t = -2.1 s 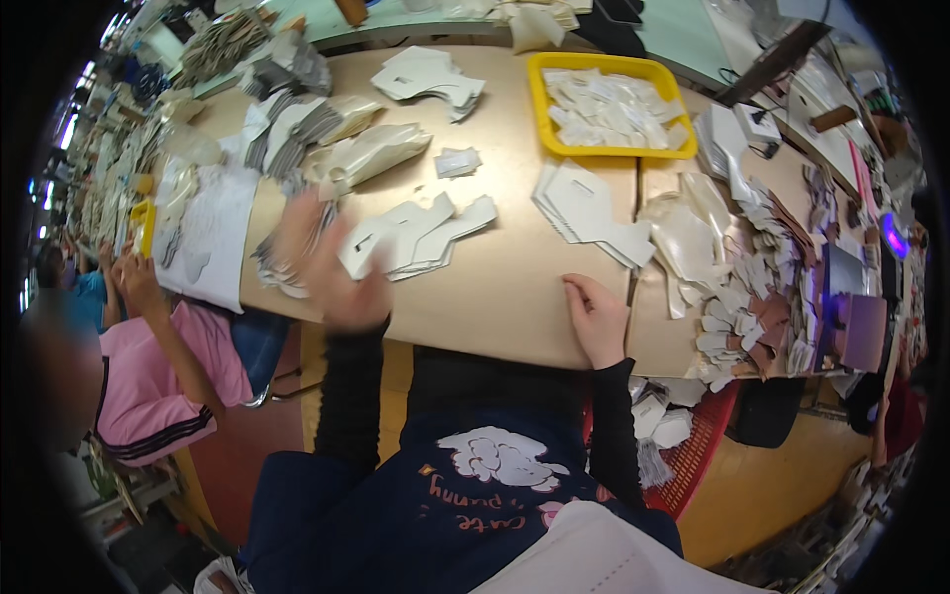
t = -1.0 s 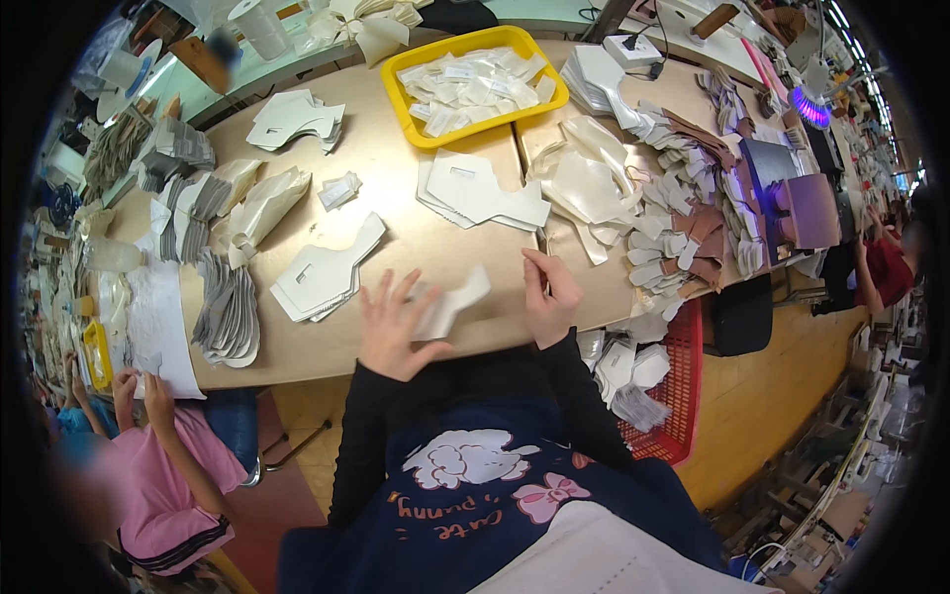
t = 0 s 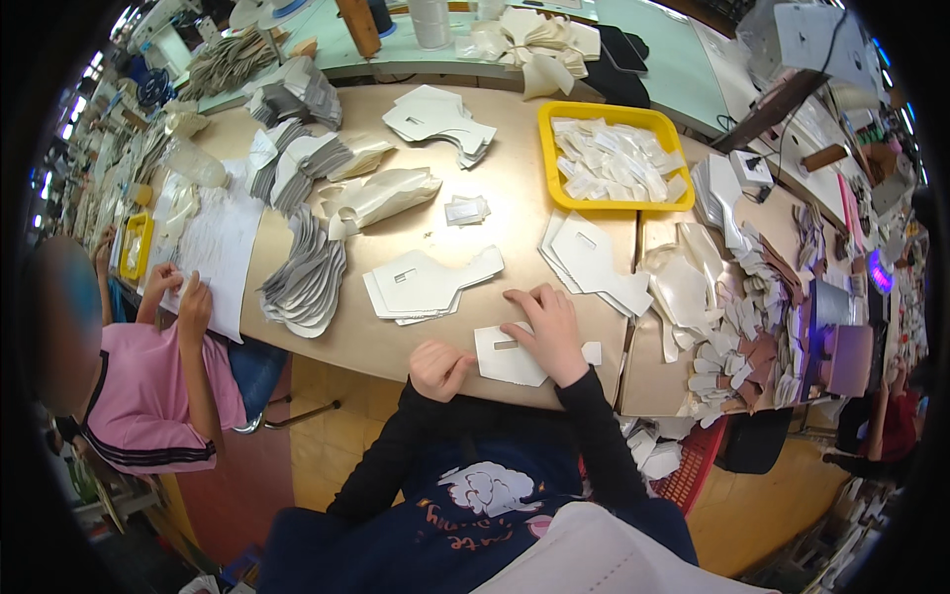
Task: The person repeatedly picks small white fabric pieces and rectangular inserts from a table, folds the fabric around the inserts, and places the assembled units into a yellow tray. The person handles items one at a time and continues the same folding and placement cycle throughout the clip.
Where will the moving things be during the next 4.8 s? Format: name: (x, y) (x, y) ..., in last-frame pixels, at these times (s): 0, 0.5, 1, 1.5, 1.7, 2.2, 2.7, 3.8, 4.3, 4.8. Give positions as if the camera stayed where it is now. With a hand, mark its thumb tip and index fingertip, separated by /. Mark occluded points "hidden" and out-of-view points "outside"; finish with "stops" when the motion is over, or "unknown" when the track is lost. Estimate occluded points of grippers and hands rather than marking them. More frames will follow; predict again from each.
small stack of rectangular labels: (466, 209) (469, 210) (468, 221) (448, 268) (450, 284) (475, 264) (476, 199) stops
small printed white label: hidden hidden hidden hidden hidden hidden (464, 303) (559, 347) (610, 327) (546, 352)
translucent rectangular patch: hidden hidden hidden hidden hidden hidden (461, 307) (555, 344) (532, 299) (529, 293)
left hand: (471, 353)/(466, 359) (447, 218)/(438, 211) (447, 232)/(443, 228) (429, 286)/(427, 280) (426, 290)/(425, 281) (428, 307)/(425, 302) (445, 309)/(445, 297) (549, 357)/(547, 351) (520, 317)/(535, 315) (531, 347)/(545, 340)
right hand: (510, 325)/(512, 298) (522, 308)/(521, 304) (527, 299)/(528, 280) (471, 261)/(462, 253) (456, 280)/(449, 275) (476, 257)/(467, 260) (478, 302)/(473, 273) (564, 335)/(568, 335) (615, 324)/(616, 322) (539, 372)/(540, 355)

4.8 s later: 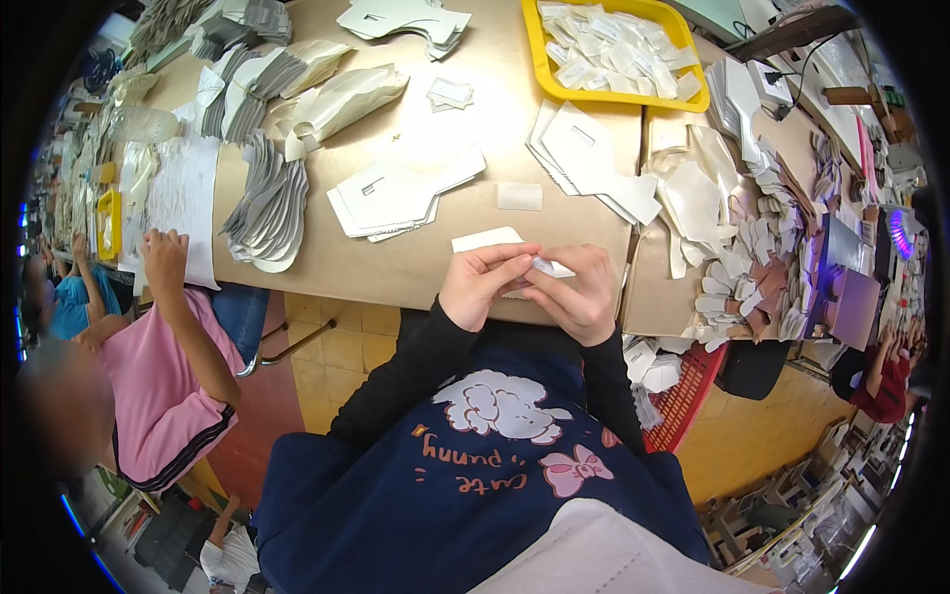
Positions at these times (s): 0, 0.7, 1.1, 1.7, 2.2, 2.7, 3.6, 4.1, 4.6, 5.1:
small printed white label: (539, 264) (535, 260) (540, 256) (534, 256) (531, 248) (516, 214) (514, 205) stops
left hand: (522, 259)/(538, 250) (518, 257)/(510, 214) (520, 249)/(522, 231) (515, 249)/(515, 247) (511, 246)/(511, 241) (491, 232)/(498, 213) (484, 235)/(498, 215) stops
right hand: (533, 287)/(533, 268) (550, 263)/(546, 255) (557, 260)/(555, 248) (551, 257)/(548, 245) (531, 252)/(528, 242) (525, 213)/(524, 208) (523, 204)/(523, 204) (535, 204)/(534, 206) (537, 204)/(540, 212) (537, 204)/(543, 211)

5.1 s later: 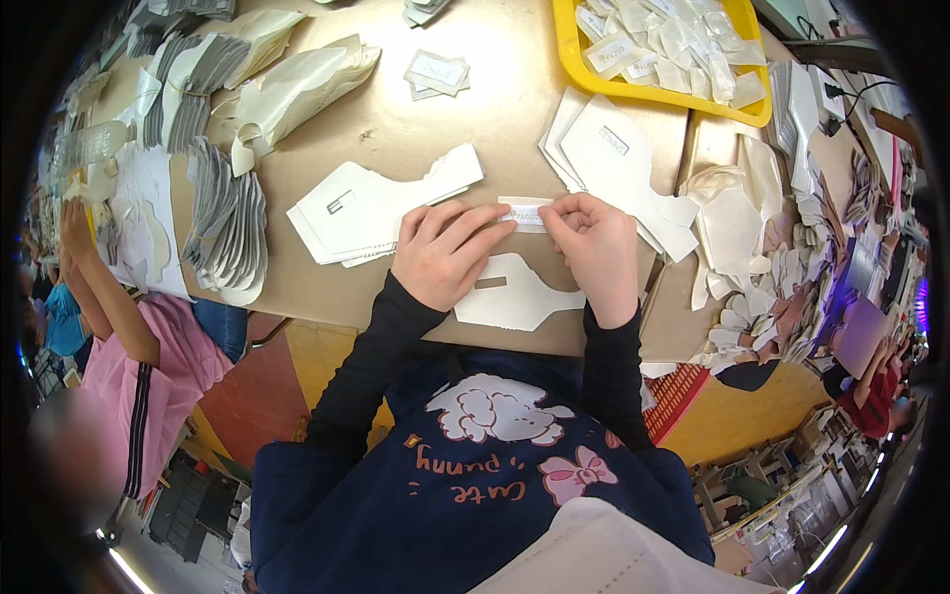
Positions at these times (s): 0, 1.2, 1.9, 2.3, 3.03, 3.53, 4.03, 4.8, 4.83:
white slotted fabric piece: (515, 294) (515, 294) (616, 308) (605, 308) (544, 277) stops
small printed white label: (524, 215) (527, 212) (525, 234) (528, 264) (524, 274) stops
translucent rectangular patch: (524, 211) (524, 211) (525, 240) (528, 269) hidden hidden hidden hidden hidden
left hand: (479, 246)/(505, 224) (496, 248)/(501, 222) (493, 250)/(507, 226) (502, 279)/(521, 263) (487, 268)/(486, 260) (485, 271)/(485, 267) (484, 271)/(487, 264) (487, 275)/(488, 271) (487, 276)/(488, 272)
right hand: (546, 212)/(553, 219) (541, 284)/(551, 244) (638, 317)/(644, 304) (632, 317)/(637, 303) (573, 279)/(576, 266) (570, 277)/(572, 268) stops

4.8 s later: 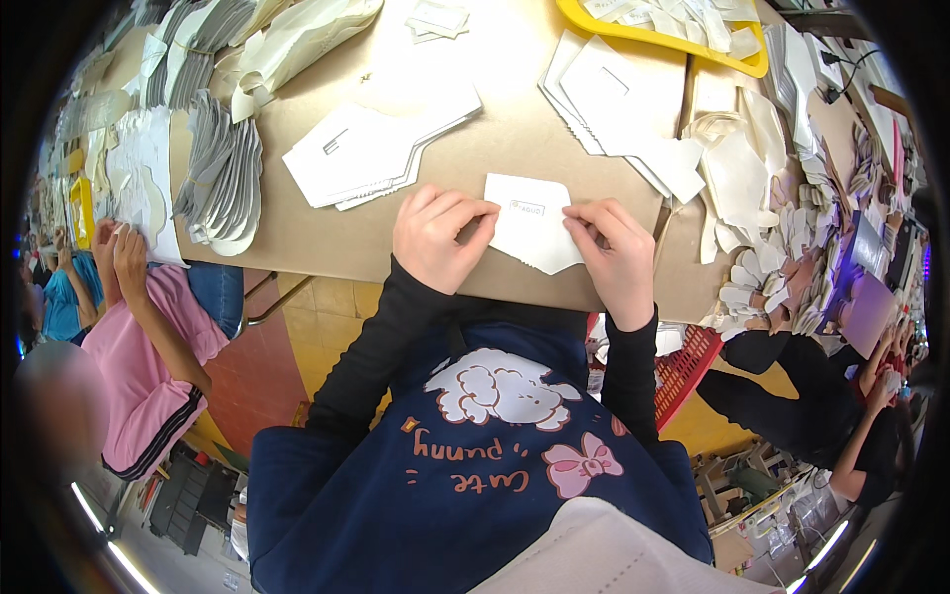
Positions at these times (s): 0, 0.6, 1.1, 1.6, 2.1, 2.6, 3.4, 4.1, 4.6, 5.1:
white slotted fabric piece: (542, 227) (542, 220) (540, 221) (537, 220) (534, 220) (534, 219) (536, 217) (537, 211) (518, 193) (536, 218)
left hand: (487, 218)/(488, 213) (487, 212)/(489, 209) (491, 210)/(498, 198) (497, 199)/(480, 190) (490, 197)/(472, 198) (490, 194)/(474, 197) (499, 191)/(485, 185) (482, 189)/(472, 179) (457, 181)/(457, 136) (473, 196)/(470, 172)
right hand: (571, 223)/(573, 214) (572, 215)/(566, 205) (562, 224)/(553, 200) (552, 221)/(545, 194) (551, 221)/(538, 206) (551, 220)/(537, 202) (569, 225)/(544, 190) (506, 258)/(502, 204) (488, 220)/(517, 167) (529, 223)/(559, 181)

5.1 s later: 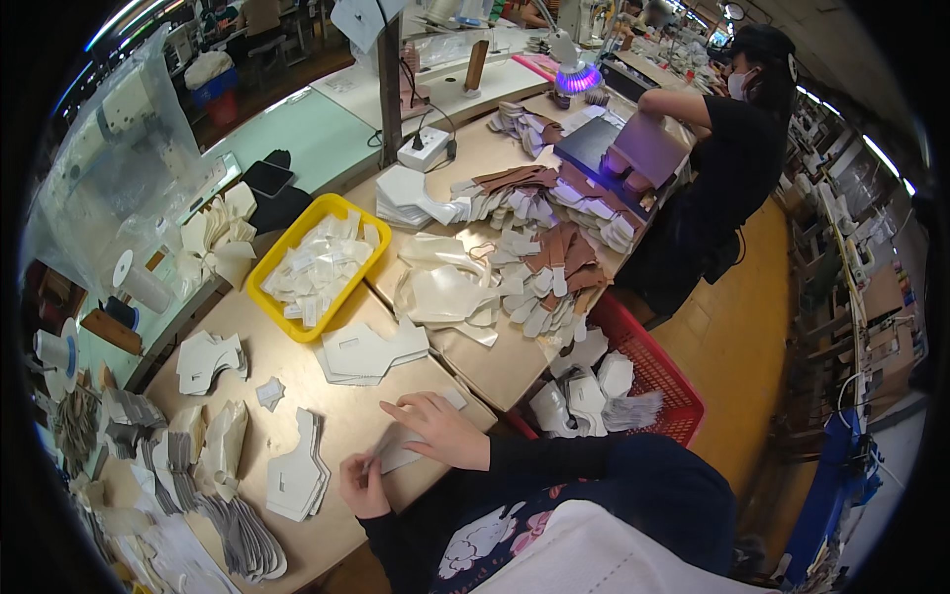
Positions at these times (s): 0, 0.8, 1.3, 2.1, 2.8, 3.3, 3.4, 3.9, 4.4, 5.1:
white slotted fabric piece: (404, 438) (412, 462) (420, 456) (371, 351) stops
white slotted fabric piece: (298, 471) (298, 471) (298, 471) (298, 471) (301, 465) (397, 464) (413, 456) stops
small stack of rectangular labels: (270, 394) (270, 394) (270, 394) (270, 394) (270, 394) (270, 394) (270, 394) (279, 387) (291, 397) (357, 442)
left hand: (375, 460)/(359, 450) (374, 474)/(370, 468) (388, 468)/(380, 455) (309, 495)/(272, 492) (307, 494)/(276, 490) (372, 477)/(357, 467) (368, 457)/(344, 442) (283, 391)/(265, 387) (278, 403)/(273, 398) (350, 459)/(326, 442)
right hand: (405, 444)/(386, 412) (416, 457)/(411, 450) (420, 448)/(414, 444) (405, 413)/(380, 397) (400, 413)/(381, 402) (436, 416)/(426, 397) (449, 415)/(441, 400) (426, 453)/(404, 435) (419, 445)/(401, 430) (347, 428)/(343, 426)

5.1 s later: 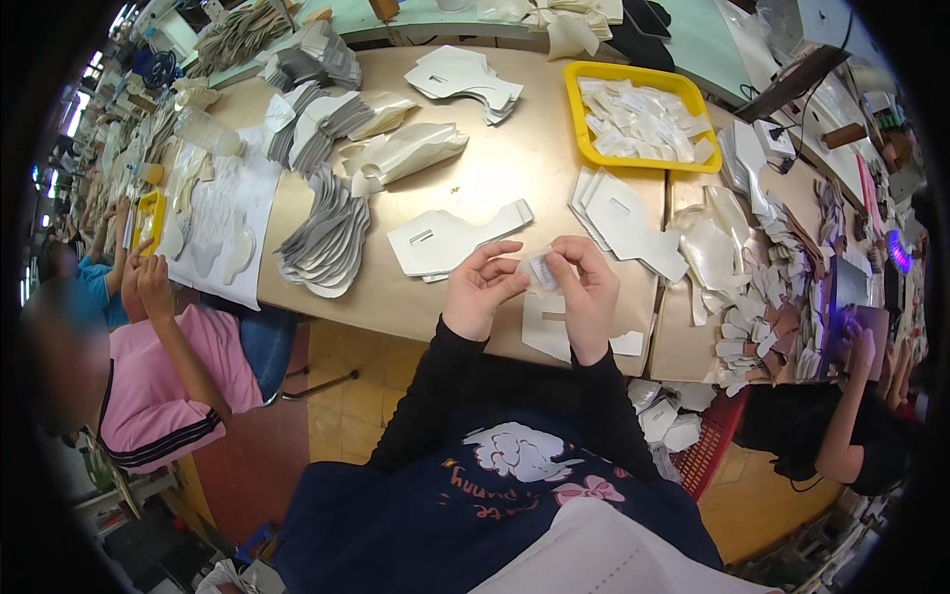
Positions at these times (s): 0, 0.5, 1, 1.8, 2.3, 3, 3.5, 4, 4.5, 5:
small stack of rectangular labels: (540, 272) (538, 149) (530, 169) stops
small printed white label: hidden (493, 263) (528, 280) (595, 325) (673, 320) (581, 315) (578, 324) (585, 326) (580, 322) (577, 320)
translucent rectangular patch: hidden (490, 264) (526, 281) (593, 327) (578, 275) stops
left hand: (522, 277)/(513, 242) (473, 271)/(465, 241) (510, 287)/(519, 270) (583, 329)/(581, 337) (571, 282)/(580, 285) (582, 317)/(591, 311) (576, 327)/(582, 320) (571, 317)/(572, 313) (571, 320)/(574, 312) (563, 314)/(563, 306)
right hand: (557, 256)/(554, 250) (544, 156)/(556, 129) (546, 288)/(542, 278) (601, 307)/(604, 310) (689, 307)/(668, 307) (580, 335)/(595, 309) (593, 331)/(592, 315) (602, 329)/(598, 316) (592, 324)/(590, 310) (595, 321)/(592, 306)

